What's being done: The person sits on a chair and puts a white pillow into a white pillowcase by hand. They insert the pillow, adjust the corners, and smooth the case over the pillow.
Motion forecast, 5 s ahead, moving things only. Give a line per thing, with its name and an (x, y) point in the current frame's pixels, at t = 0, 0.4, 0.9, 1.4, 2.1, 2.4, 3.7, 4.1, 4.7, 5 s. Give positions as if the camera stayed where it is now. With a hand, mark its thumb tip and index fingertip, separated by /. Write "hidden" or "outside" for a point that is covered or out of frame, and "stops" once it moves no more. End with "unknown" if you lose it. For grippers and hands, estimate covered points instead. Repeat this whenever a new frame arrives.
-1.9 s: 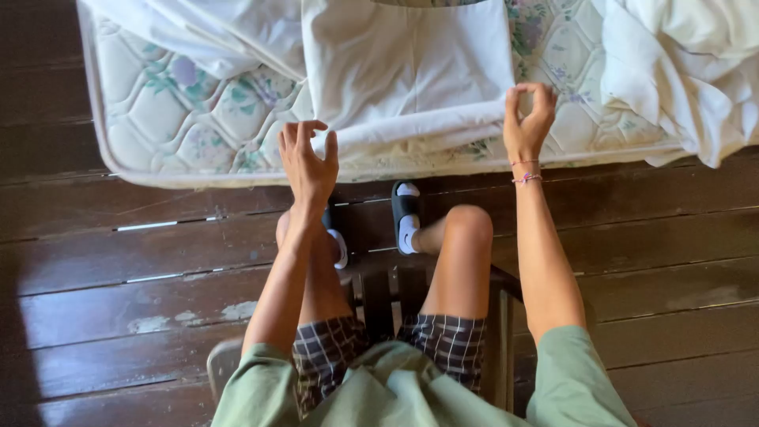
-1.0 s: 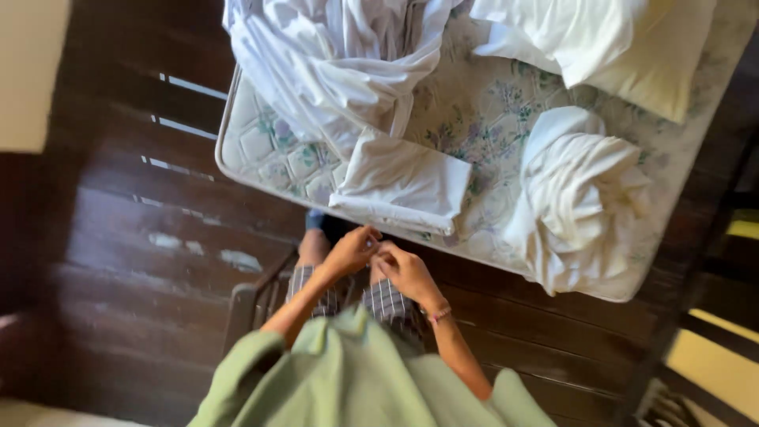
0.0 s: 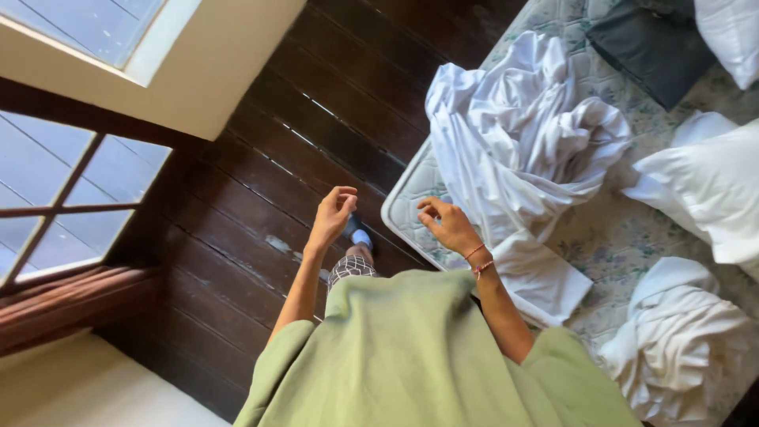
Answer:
white pillow: (731, 36) (731, 36) (731, 36) (731, 36) (731, 36) outside (648, 9) (610, 27) (620, 17) (527, 24)
left hand: (355, 200)/(356, 191) (300, 129)/(302, 125) outside outside outside outside outside outside outside (542, 29)/(542, 36)
right hand: (422, 217)/(419, 209) (374, 143)/(373, 139) outside outside outside outside (614, 5)/(625, 61) (568, 63)/(570, 79) (609, 13)/(623, 15) (519, 27)/(522, 23)

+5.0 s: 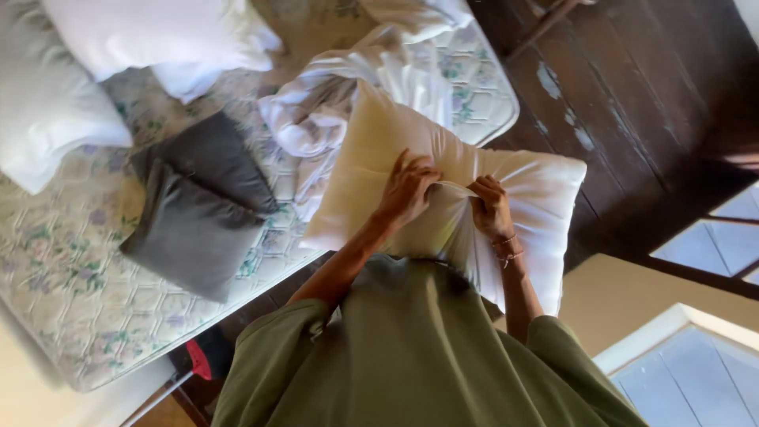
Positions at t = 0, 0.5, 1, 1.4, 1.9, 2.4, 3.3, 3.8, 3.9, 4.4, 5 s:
white pillowcase: (417, 15) (417, 15) (417, 15) (417, 15) (417, 15) (417, 15) (417, 15) (417, 15) (417, 15) (417, 15) (395, 3)
white pillow: (448, 196) (629, 206) (652, 183) (696, 93) outside outside outside outside outside outside outside
left hand: (436, 187)/(439, 181) (585, 187)/(587, 187) (638, 183)/(627, 187) (683, 88)/(673, 92) outside outside outside outside outside outside outside
right hand: (469, 191)/(463, 195) (595, 229)/(618, 189) (600, 211)/(616, 199) (640, 134)/(647, 127) (669, 32)/(669, 33) outside outside outside outside outside outside

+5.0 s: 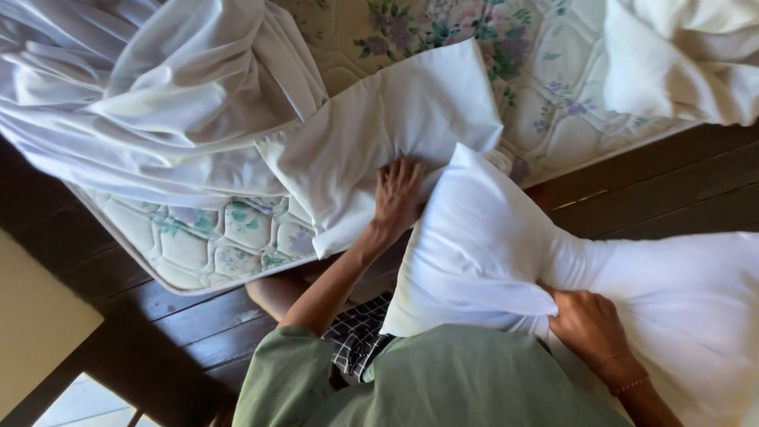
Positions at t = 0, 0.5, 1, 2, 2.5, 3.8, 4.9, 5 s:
white pillowcase: (379, 133) (375, 137) (383, 152) (390, 201) (370, 177) (374, 176) (369, 171) (367, 185)
white pillow: (563, 279) (526, 294) (523, 327) (492, 324) (482, 280) (485, 272) (510, 335) (514, 340)
left hand: (418, 193)/(418, 170) (415, 193)/(413, 174) (419, 197)/(419, 188) (380, 281)/(361, 260) (374, 275)/(368, 269) (351, 263)/(338, 258) (358, 253)/(339, 247) (378, 265)/(371, 267)
right hand: (543, 300)/(561, 318) (509, 321)/(495, 294) (498, 346)/(490, 328) (471, 272)/(484, 247) (413, 215)/(431, 170) (481, 183)/(499, 168) (453, 287)/(460, 300) (461, 281)/(463, 294)

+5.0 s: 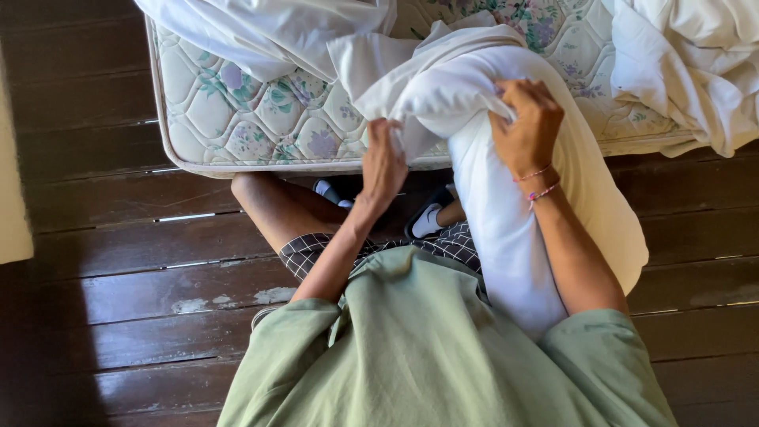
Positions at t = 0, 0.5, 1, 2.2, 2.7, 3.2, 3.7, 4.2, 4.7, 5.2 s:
white pillowcase: (415, 53) (412, 56) (404, 71) (407, 88) (412, 86) (406, 93) (409, 93) (450, 48) (477, 19) (422, 29)
white pillow: (534, 190) (518, 186) (518, 179) (508, 178) (501, 171) (495, 171) (493, 177) (541, 156) (545, 195) (495, 194)
left hand: (398, 144)/(397, 123) (399, 146)/(389, 109) (405, 158)/(409, 129) (417, 159)/(397, 132) (431, 176)/(428, 172) (412, 175)/(402, 171) (416, 174)/(397, 176) (448, 169)/(428, 126) (442, 142)/(430, 120) (390, 97)/(373, 63)
right hand: (492, 104)/(496, 99) (420, 143)/(416, 142) (406, 163)/(414, 145) (446, 172)/(443, 164) (425, 156)/(418, 140) (414, 175)/(416, 158) (541, 95)/(559, 84) (599, 91)/(612, 92) (516, 154)/(560, 80) (432, 183)/(414, 142)

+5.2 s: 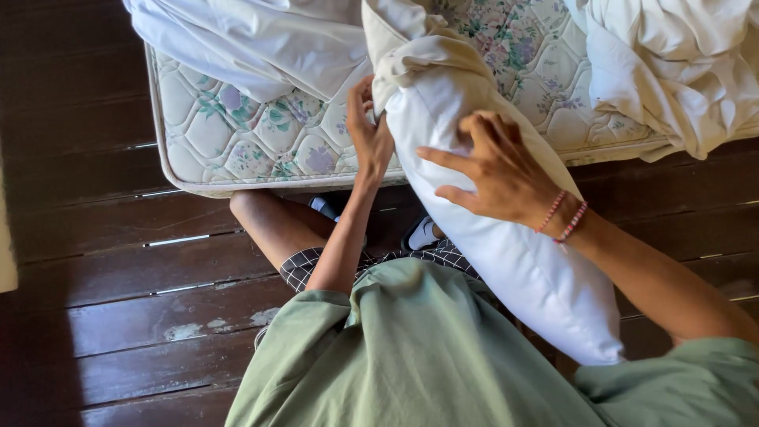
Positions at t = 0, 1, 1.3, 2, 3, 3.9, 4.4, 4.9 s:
white pillowcase: (421, 45) (361, 98) (362, 105) (369, 105) (396, 104) (548, 173) (498, 190) (517, 179)
white pillow: (498, 196) (445, 177) (436, 183) (433, 181) (446, 197) (510, 254) (498, 279) (493, 257)
left hand: (392, 109)/(376, 78) (362, 190)/(355, 178) (348, 197)/(340, 174) (361, 178)/(358, 163) (401, 173)/(396, 172) (467, 202)/(459, 190) (422, 216)/(418, 212) (425, 207)/(431, 192)
right hand: (438, 188)/(420, 149) (342, 177)/(341, 160) (362, 212)/(350, 185) (382, 200)/(381, 168) (520, 193)/(513, 199) (569, 320)/(558, 326) (551, 358)/(553, 367) (577, 301)/(595, 289)

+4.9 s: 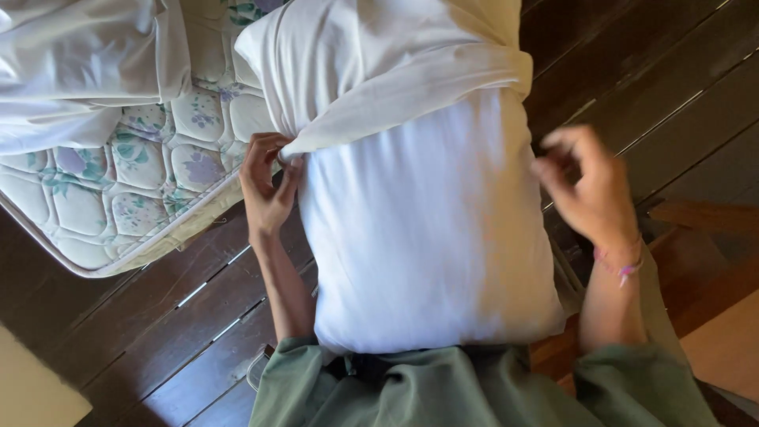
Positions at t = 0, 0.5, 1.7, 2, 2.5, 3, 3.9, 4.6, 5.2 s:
white pillowcase: (385, 59) (389, 54) (428, 66) (427, 67) (433, 58) (405, 82) (391, 105) (416, 110) (529, 76)
white pillow: (415, 172) (415, 163) (433, 184) (426, 178) (435, 182) (419, 193) (421, 211) (428, 212) (497, 222)
left hand: (301, 162)/(294, 142) (296, 155)/(288, 139) (326, 162)/(315, 144) (307, 145)/(291, 165) (320, 172)/(313, 147) (306, 192)/(288, 147) (335, 224)/(323, 229) (355, 216)/(359, 220) (379, 216)/(395, 133)
right hand: (534, 168)/(547, 143) (520, 112)/(530, 89) (538, 148)/(551, 130) (540, 163)/(550, 157) (556, 142)/(561, 120) (525, 142)/(547, 168) (527, 192)/(527, 164) (553, 173)/(552, 186) (554, 136)/(567, 164)

